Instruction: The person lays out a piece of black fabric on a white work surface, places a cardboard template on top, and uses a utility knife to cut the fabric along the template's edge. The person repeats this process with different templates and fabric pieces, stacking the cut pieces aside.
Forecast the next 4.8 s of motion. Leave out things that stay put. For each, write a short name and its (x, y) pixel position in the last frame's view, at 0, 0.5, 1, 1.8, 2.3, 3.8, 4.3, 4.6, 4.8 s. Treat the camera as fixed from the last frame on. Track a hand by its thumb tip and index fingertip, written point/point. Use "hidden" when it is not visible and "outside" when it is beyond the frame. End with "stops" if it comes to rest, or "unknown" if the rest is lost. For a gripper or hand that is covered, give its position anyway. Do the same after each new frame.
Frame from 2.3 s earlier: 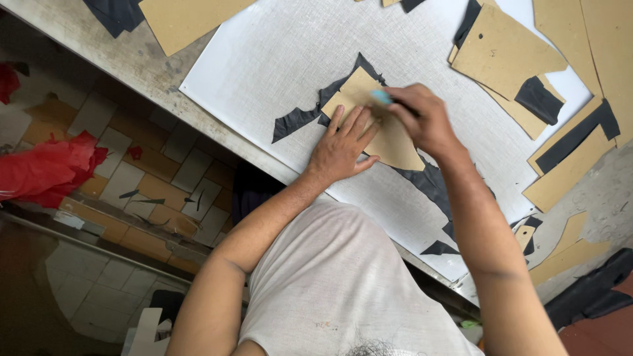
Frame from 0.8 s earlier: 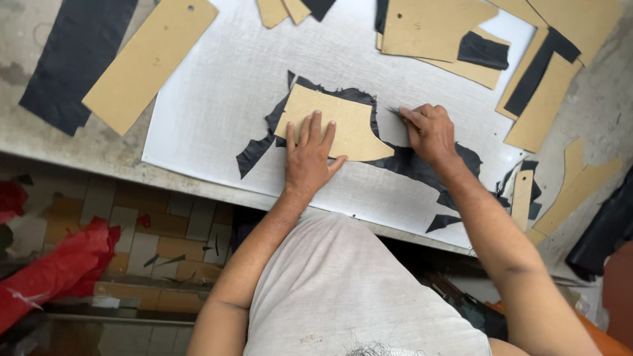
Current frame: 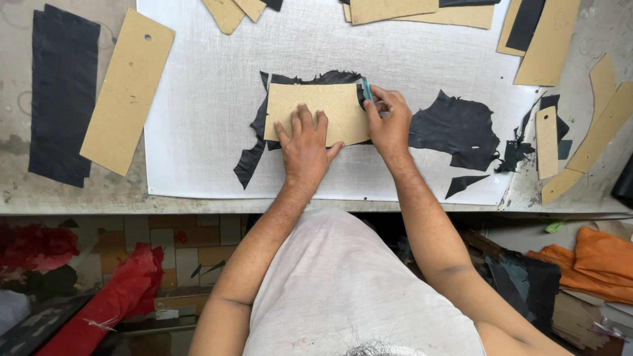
teal utility knife: (367, 91) (400, 129) (372, 108) (365, 116) (402, 127) (336, 161) (438, 123) (464, 136) (395, 159)
curved pointed cardboard template: (316, 114) (336, 113) (340, 114) (332, 115) (345, 115) (356, 130) (362, 123) (355, 123) (321, 111)
left hand: (341, 147)/(318, 112) (342, 148)/(321, 114) (341, 150)/(320, 109) (340, 151)/(325, 107) (342, 149)/(324, 105) (302, 122)/(347, 103) (297, 120)/(345, 102) (300, 119)/(343, 97) (296, 122)/(316, 94)
right hand: (368, 102)/(370, 88) (390, 133)/(395, 124) (377, 123)/(379, 102) (367, 126)/(363, 115) (420, 130)/(408, 126) (293, 157)/(284, 145) (398, 133)/(387, 133) (416, 129)/(403, 126) (403, 160)/(393, 152)

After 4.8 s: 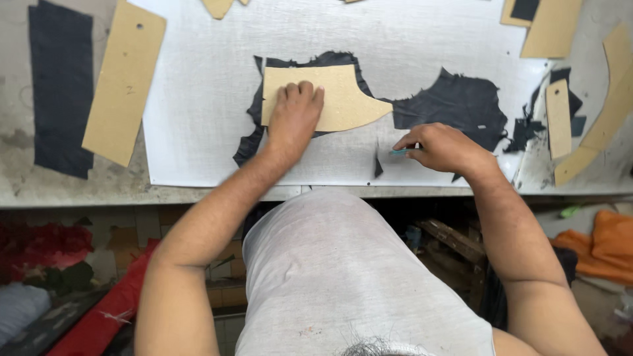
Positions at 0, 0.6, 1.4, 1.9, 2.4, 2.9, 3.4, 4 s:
teal utility knife: (401, 152) (238, 37) (352, 60) (431, 92) (439, 35) (349, 155) (422, 109) (428, 128)
curved pointed cardboard template: (321, 99) (318, 114) (339, 147) (319, 58) (280, 2) stops
curved black fabric panel: hidden hidden (326, 91) (366, 102) (330, 84) (339, 92) (324, 84) (322, 129)
long jagged black fabric scrap: (247, 146) (247, 146) (247, 146) (247, 146) (263, 146) (278, 146) (340, 175) (340, 175)
left hand: (299, 116)/(319, 88) (326, 143)/(307, 112) (340, 155)/(328, 117) (293, 86)/(302, 71) (292, 83)/(281, 82) (292, 142)/(288, 137) (296, 78)/(272, 70) (279, 116)/(270, 105)
right hand: (408, 153)/(398, 145) (262, 85)/(256, 89) (346, 73)/(348, 63) (413, 90)/(414, 83) (416, 36)/(417, 37) (347, 160)/(338, 144) (387, 119)/(394, 106) (385, 142)/(386, 138)

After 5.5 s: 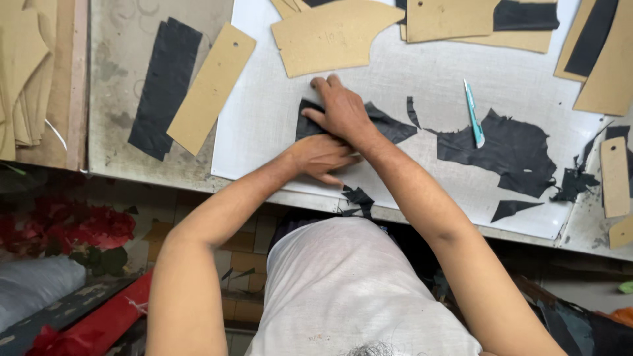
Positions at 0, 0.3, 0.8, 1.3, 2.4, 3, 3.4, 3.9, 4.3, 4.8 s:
teal utility knife: (474, 117) (474, 117) (474, 117) (474, 117) (513, 121) (514, 107) (465, 162) (480, 172) (458, 166) (469, 161)
curved pointed cardboard template: (331, 37) (331, 37) (331, 37) (331, 37) (331, 37) (331, 37) (360, 87) (398, 154) (380, 140) (392, 132)
curved black fabric panel: (351, 122) (349, 131) (311, 154) (350, 141) (422, 132) (431, 124) stops
left hand: (343, 189)/(358, 158) (325, 205)/(364, 169) (334, 216)/(377, 181) (312, 139)/(306, 132) (450, 212)/(459, 157) (325, 87)/(306, 45) unknown
right hand: (306, 113)/(315, 89) (288, 109)/(308, 111) (299, 104)/(318, 107) (416, 142)/(423, 134) (479, 151)/(485, 143) (498, 131)/(509, 117) (448, 170)/(439, 159) (444, 165)/(446, 158) (432, 165)/(440, 153) (442, 162)/(450, 149)

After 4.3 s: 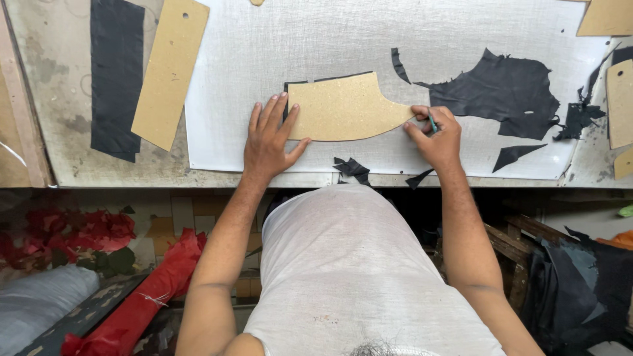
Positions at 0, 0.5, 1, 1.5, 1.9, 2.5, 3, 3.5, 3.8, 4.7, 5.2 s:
teal utility knife: (432, 123) (448, 112) (441, 113) (435, 108) (313, 78) (331, 79) (426, 105) (435, 105) (431, 7) (615, 95) outside
curved pointed cardboard template: (341, 108) (350, 99) (348, 98) (339, 102) (316, 106) (319, 110) (321, 68) outside outside (595, 119) hidden
curved black fabric panel: (331, 79) (331, 79) (331, 79) (331, 79) (331, 79) (331, 79) (331, 79) (359, 102) (342, 30) (608, 57) hidden
left hand: (308, 140)/(295, 107) (307, 134)/(299, 104) (305, 131)/(300, 101) (335, 146)/(324, 107) (342, 142)/(339, 113) (343, 143)/(340, 117) (325, 83)/(300, 44) (358, 147)/(361, 112) (296, 61)/(284, 39) (414, 83)/(404, 53) (379, 96)/(373, 90)
right hand: (407, 121)/(414, 106) (417, 115)/(425, 100) (416, 113)/(420, 100) (423, 109)/(432, 88) (347, 88)/(335, 70) (363, 85)/(350, 77) (421, 104)/(429, 88) (418, 98)/(425, 88) (399, 8)/outside (535, 74)/(534, 86) (582, 93)/(579, 82)

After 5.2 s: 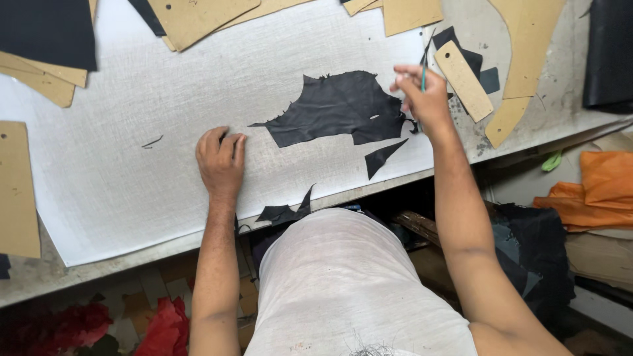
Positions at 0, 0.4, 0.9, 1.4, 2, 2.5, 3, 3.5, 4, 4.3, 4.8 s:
teal utility knife: (423, 75) (435, 125) (337, 119) (485, 99) (287, 130) (281, 136) (277, 147) (243, 133) (157, 91) (195, 151) (298, 108)
small narrow cardboard template with hole: (464, 81) (464, 81) (464, 81) (463, 64) (246, 152) (230, 146) (250, 141) (236, 150) (244, 145) (228, 156) (257, 143)
ragged black fabric piece: (336, 109) (336, 109) (295, 122) (277, 130) (257, 124) stops
long jagged black fabric scrap: (277, 214) (265, 219) (270, 214) (270, 214) (270, 214) (270, 214) (270, 214) hidden hidden hidden hidden
left hand: (244, 139)/(237, 136) (252, 204)/(237, 204) (238, 122)/(229, 129) (311, 171)/(283, 133) (213, 186)/(206, 174) (204, 175)/(201, 166) (215, 159)/(228, 142) (259, 180)/(242, 155) (272, 183)/(242, 157) (274, 186)/(244, 159) (288, 169)/(265, 155)
right hand: (400, 76)/(399, 67) (413, 123)/(413, 112) (331, 129)/(340, 121) (476, 97)/(496, 84) (277, 139)/(276, 119) (271, 145)/(268, 125) (244, 165)/(233, 163) (253, 137)/(235, 133) (185, 137)/(172, 148) (211, 153)/(192, 150) (311, 112)/(297, 107)

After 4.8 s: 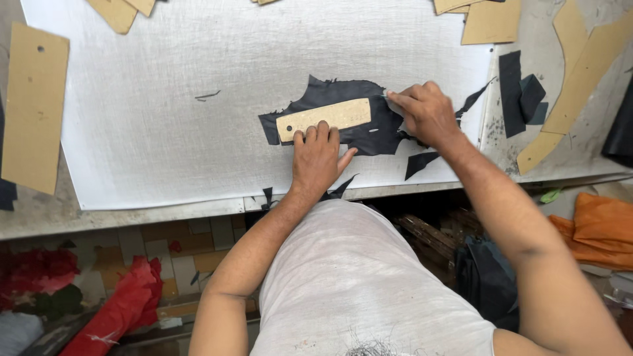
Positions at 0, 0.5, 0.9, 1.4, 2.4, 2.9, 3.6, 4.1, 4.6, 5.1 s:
teal utility knife: (389, 97) (379, 135) (404, 142) (489, 214) (545, 126) stops
small narrow cardboard template with hole: (323, 120) (334, 129) (359, 135) (401, 144) (553, 160) stops
ragged black fabric piece: (341, 104) (341, 104) (378, 116) (505, 209) hidden hidden hidden hidden hidden hidden
short black fabric strip: hidden hidden hidden (385, 139) (534, 159) stops
folded black fabric piece: hidden hidden hidden hidden hidden hidden (570, 326) (549, 289) (460, 204) (376, 150)
left hand: (353, 155)/(331, 134) (364, 142)/(370, 118) (365, 144)/(368, 112) (396, 151)/(389, 139) (266, 149)/(263, 137) (332, 179)/(326, 137) (342, 162)/(354, 124) (403, 181)/(420, 151) (381, 170)/(391, 155) (382, 180)/(385, 172)
right hand: (399, 104)/(389, 96) (387, 146)/(384, 131) (403, 154)/(421, 132) (488, 224)/(495, 216) (381, 154)/(406, 126) (366, 211)/(385, 187) (493, 286)/(496, 282) (555, 288)/(556, 287) (466, 181)/(478, 166) (402, 169)/(405, 157)

